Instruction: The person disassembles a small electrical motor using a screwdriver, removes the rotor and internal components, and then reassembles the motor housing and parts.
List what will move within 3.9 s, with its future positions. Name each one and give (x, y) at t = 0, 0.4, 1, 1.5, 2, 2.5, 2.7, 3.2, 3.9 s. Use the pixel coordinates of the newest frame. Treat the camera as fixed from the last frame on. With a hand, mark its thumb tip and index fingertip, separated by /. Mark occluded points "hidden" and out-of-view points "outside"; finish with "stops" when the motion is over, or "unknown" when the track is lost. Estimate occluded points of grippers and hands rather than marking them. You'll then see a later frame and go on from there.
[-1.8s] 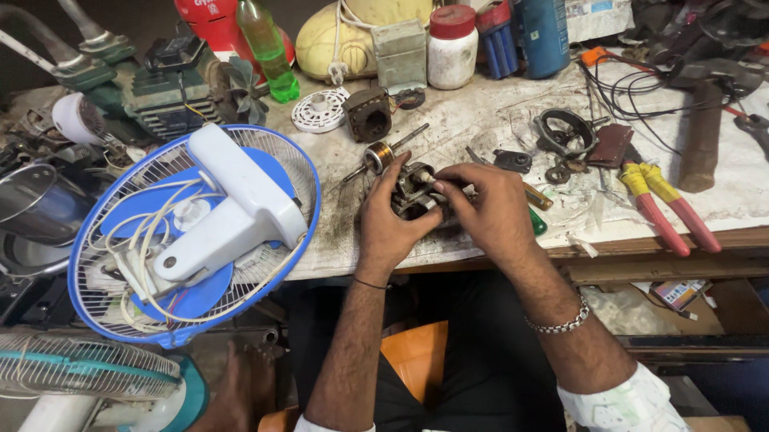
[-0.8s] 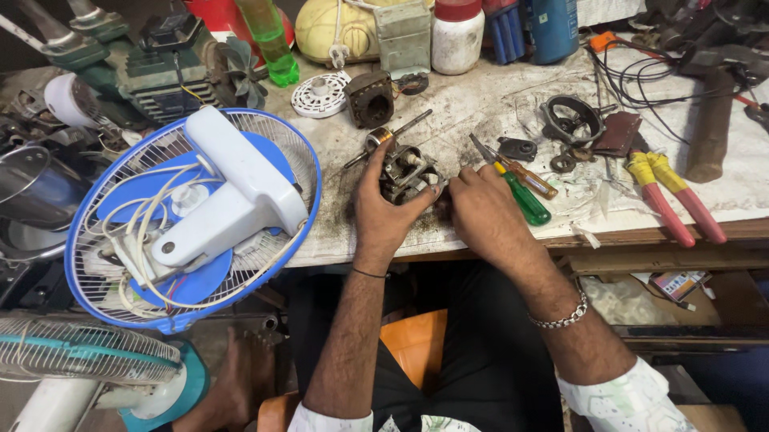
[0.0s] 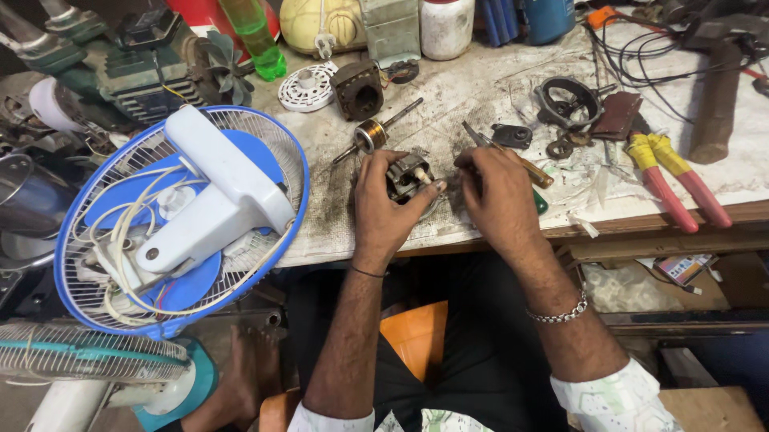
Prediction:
metal motor end housing with gearbox: (408, 179) (410, 181) (406, 179) (401, 176) (403, 179) (420, 188) (421, 191) (419, 189) (414, 175)
white plastic gear shaft: (422, 175) (423, 179) (415, 173) (403, 163) (392, 159) (426, 166) (418, 165) (412, 165) (398, 152)
left hand: (440, 186)/(404, 158) (441, 192)/(407, 158) (437, 181)/(401, 154) (420, 171)/(376, 136) (392, 163)/(383, 144) (417, 164)/(399, 145) (406, 159)/(401, 156) (386, 163)/(398, 153) (379, 164)/(385, 154)

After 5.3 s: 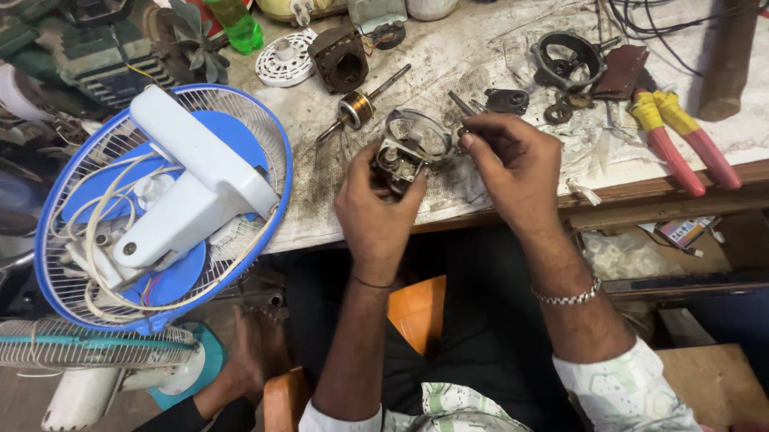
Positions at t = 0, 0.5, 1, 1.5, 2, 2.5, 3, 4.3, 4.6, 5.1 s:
metal motor end housing with gearbox: (408, 150) (411, 148) (412, 151) (410, 153) (412, 150) (415, 148) (415, 148) (432, 144) stops
left hand: (422, 174)/(382, 141) (414, 179)/(382, 136) (418, 182)/(389, 146) (416, 185)/(391, 157) (402, 182)/(389, 152) (400, 183)/(396, 152) (403, 187)/(397, 158) (418, 181)/(414, 154) stops
right hand: (466, 137)/(466, 119) (412, 171)/(417, 161) (410, 167)/(416, 162) (410, 170)/(412, 168) (408, 188)/(413, 160) (400, 198)/(411, 162) (393, 196)/(409, 167) (409, 190)/(422, 166) stops

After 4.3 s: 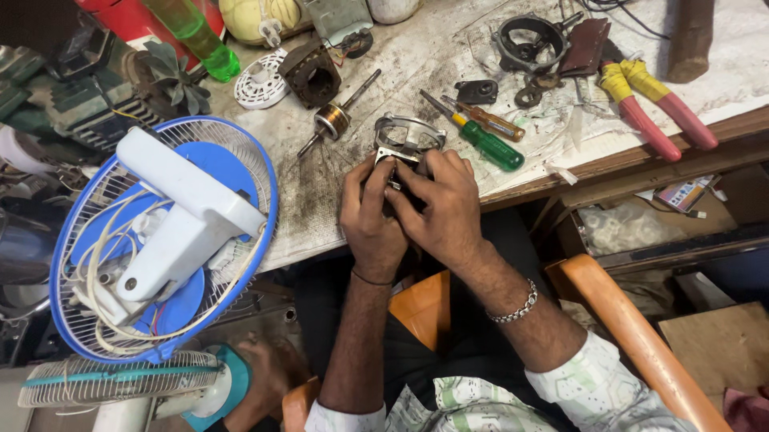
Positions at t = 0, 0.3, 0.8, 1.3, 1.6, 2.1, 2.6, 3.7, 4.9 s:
metal motor end housing with gearbox: (404, 145) (405, 146) (404, 146) (403, 145) (404, 142) (404, 154) (401, 153) (385, 141) (358, 140)
left hand: (397, 182)/(387, 158) (403, 184)/(389, 158) (401, 180)/(389, 158) (395, 182)/(386, 159) (396, 180)/(388, 151) (395, 179)/(374, 150) (413, 183)/(363, 153) (395, 188)/(355, 155) (381, 165)/(361, 128)
right hand: (389, 192)/(398, 168) (391, 194)/(400, 166) (389, 193)/(402, 165) (390, 190)/(396, 167) (393, 188)/(398, 159) (390, 192)/(405, 164) (419, 175)/(426, 152) (388, 176)/(406, 132) (412, 153)/(405, 119)

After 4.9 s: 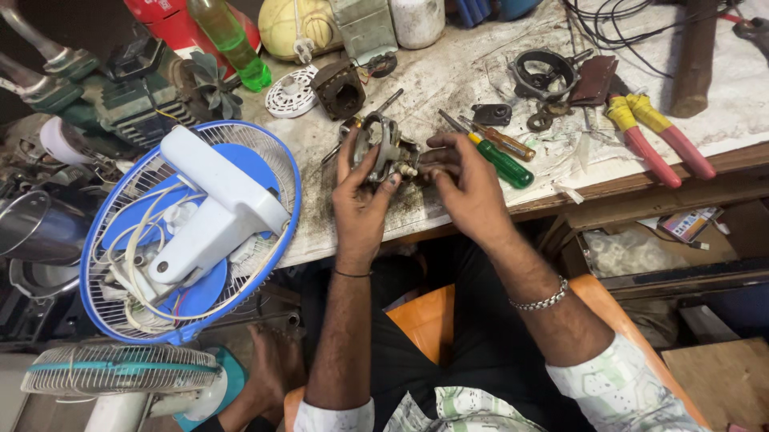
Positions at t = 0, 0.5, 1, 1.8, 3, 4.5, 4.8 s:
metal motor end housing with gearbox: (381, 150) (392, 136) (411, 150) (386, 141) (384, 141) (418, 176) (416, 174)
white plastic gear shaft: (406, 170) hidden hidden hidden (401, 160) (429, 155) (427, 152)
left hand: (400, 175)/(384, 140) (391, 175)/(411, 130) (403, 174)/(429, 142) (381, 178)/(397, 132) (394, 162)/(366, 121) (450, 206)/(416, 138) (447, 197)/(411, 143)
right hand: (430, 165)/(425, 134) (408, 163)/(390, 134) (412, 144)/(400, 138) (403, 159)/(389, 133) (455, 122)/(438, 114) (438, 137)/(425, 135) (442, 139)/(432, 129)

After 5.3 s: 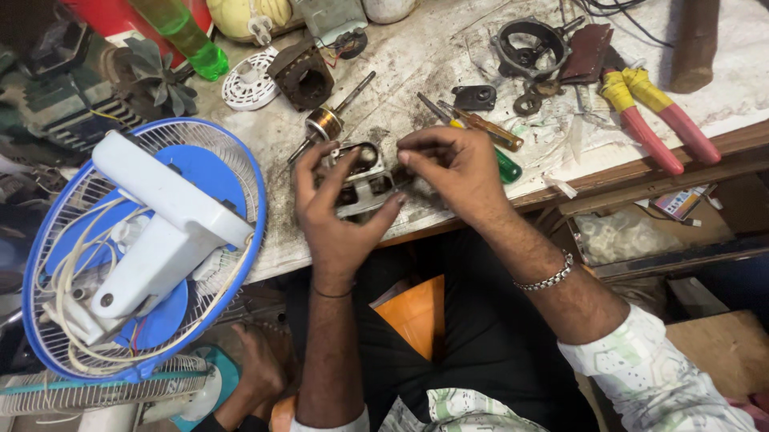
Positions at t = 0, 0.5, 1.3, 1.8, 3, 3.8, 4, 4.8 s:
metal motor end housing with gearbox: (362, 180) (352, 195) (362, 204) (370, 200) (370, 187) (372, 174) stops
white plastic gear shaft: (367, 155) (352, 169) (367, 177) (372, 177) (371, 179) (395, 169) (393, 169) (399, 172)
left hand: (400, 199)/(358, 150) (378, 205)/(343, 168) (399, 211)/(358, 180) (404, 211)/(345, 164) (406, 188)/(327, 157) (415, 184)/(355, 150) (405, 189)/(354, 146) (400, 195)/(360, 151)
right hand: (404, 157)/(403, 144) (404, 155)/(399, 147) (389, 172)/(388, 166) (391, 172)/(386, 158) (401, 163)/(398, 155) (418, 158)/(413, 152) (398, 181)/(409, 167) (387, 183)/(401, 162)

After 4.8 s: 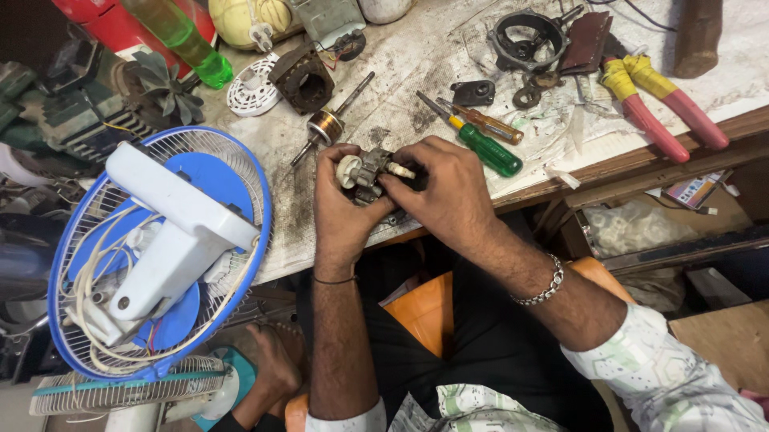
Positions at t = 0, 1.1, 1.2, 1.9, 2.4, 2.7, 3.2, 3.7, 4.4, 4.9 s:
metal motor end housing with gearbox: (368, 175) (380, 168) (379, 169) (360, 153) (346, 147) stops
white plastic gear shaft: (399, 170) (416, 155) (413, 156) (418, 136) (422, 131) (413, 134) (405, 143) (408, 142) (391, 152) (396, 149)
left hand: (401, 193)/(360, 151) (407, 187)/(364, 144) (409, 189)/(364, 148) (379, 167)/(326, 116) (409, 159)/(380, 119) (396, 150)/(385, 123) (393, 159)/(384, 134) (399, 162)/(389, 136) (382, 161)/(366, 147) (383, 159)/(368, 149)
right hand: (388, 181)/(401, 160) (395, 160)/(403, 151) (394, 163)/(405, 155) (409, 143)/(419, 138) (415, 138)/(422, 122) (411, 148)/(416, 122) (411, 154)/(414, 137) (415, 153)/(420, 137) (404, 170)/(407, 150) (457, 115)/(459, 110)

